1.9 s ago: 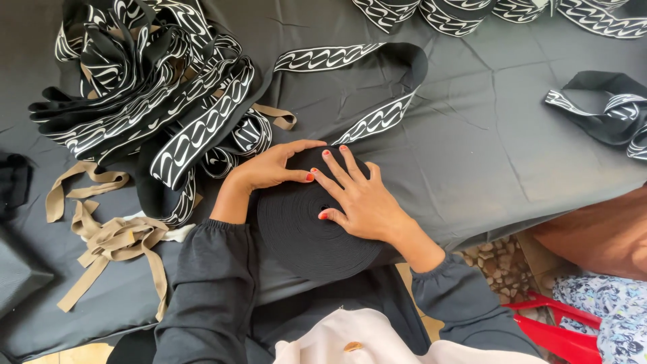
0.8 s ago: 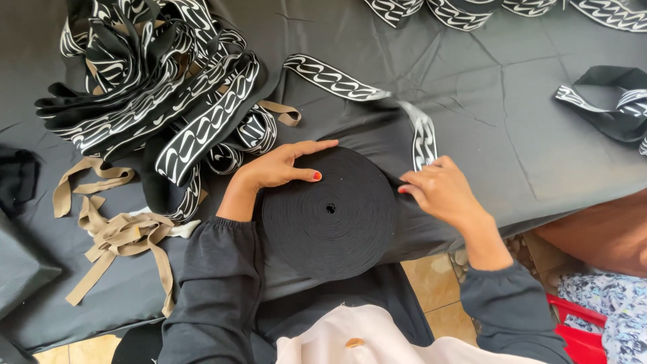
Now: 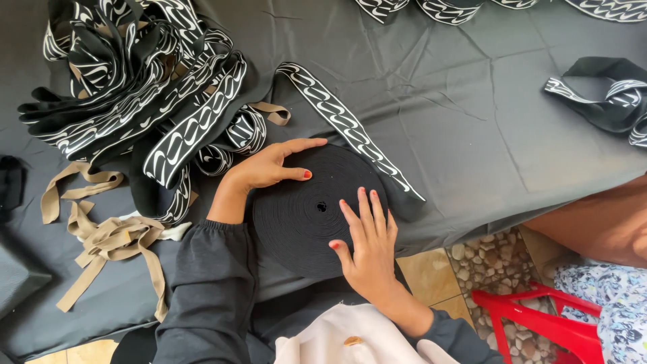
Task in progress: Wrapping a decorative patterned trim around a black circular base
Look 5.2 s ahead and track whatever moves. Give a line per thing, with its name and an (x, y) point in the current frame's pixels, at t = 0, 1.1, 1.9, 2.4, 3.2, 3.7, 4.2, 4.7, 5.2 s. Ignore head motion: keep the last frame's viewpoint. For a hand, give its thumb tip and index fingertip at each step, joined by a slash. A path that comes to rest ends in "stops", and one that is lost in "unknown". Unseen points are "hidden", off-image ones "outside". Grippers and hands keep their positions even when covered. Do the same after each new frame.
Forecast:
black and white patterned trim: (344, 123) (325, 102) (332, 110) (327, 103) stops
left hand: (310, 177)/(326, 142) (306, 172)/(302, 112) (309, 170)/(319, 133) (310, 171)/(320, 137) (311, 165)/(319, 135) (310, 167)/(320, 137) (309, 166)/(319, 137) (307, 168)/(315, 134) (310, 172)/(314, 132)
right hand: (332, 239)/(342, 202) (307, 176)/(320, 127) (325, 221)/(335, 175) (329, 228)/(314, 182) (299, 188)/(309, 140) (327, 199)/(344, 150) (325, 221)/(336, 174) (332, 224)/(315, 174) (313, 181)/(323, 132)

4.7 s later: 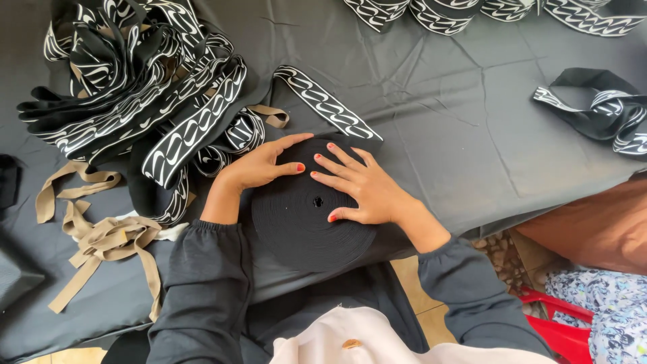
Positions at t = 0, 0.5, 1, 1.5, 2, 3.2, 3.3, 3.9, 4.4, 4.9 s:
left hand: (305, 169)/(312, 136) (308, 172)/(312, 134) (309, 174)/(312, 138) (309, 172)/(312, 135) (310, 179)/(312, 135) (315, 178)/(317, 137) (315, 178)/(317, 136) (313, 177)/(317, 137) (304, 173)/(310, 136) (305, 173)/(311, 137)
right hand: (328, 224)/(312, 175) (310, 182)/(320, 135) (315, 177)/(325, 133) (332, 200)/(342, 167) (325, 194)/(321, 153) (325, 177)/(347, 139) (327, 178)/(346, 142) (333, 192)/(355, 144) (350, 200)/(372, 162) (335, 184)/(337, 131)

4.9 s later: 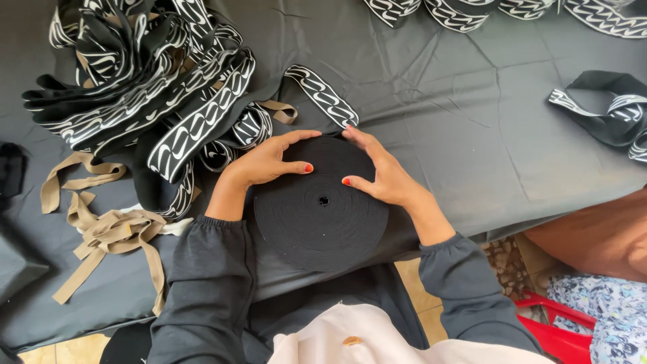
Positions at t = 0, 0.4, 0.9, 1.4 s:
left hand: (312, 172)/(319, 135) (307, 171)/(300, 108) (312, 171)/(321, 133) (306, 169)/(315, 134)
right hand: (342, 183)/(346, 129) (311, 173)/(320, 133) (331, 198)/(346, 151) (337, 202)/(341, 169)

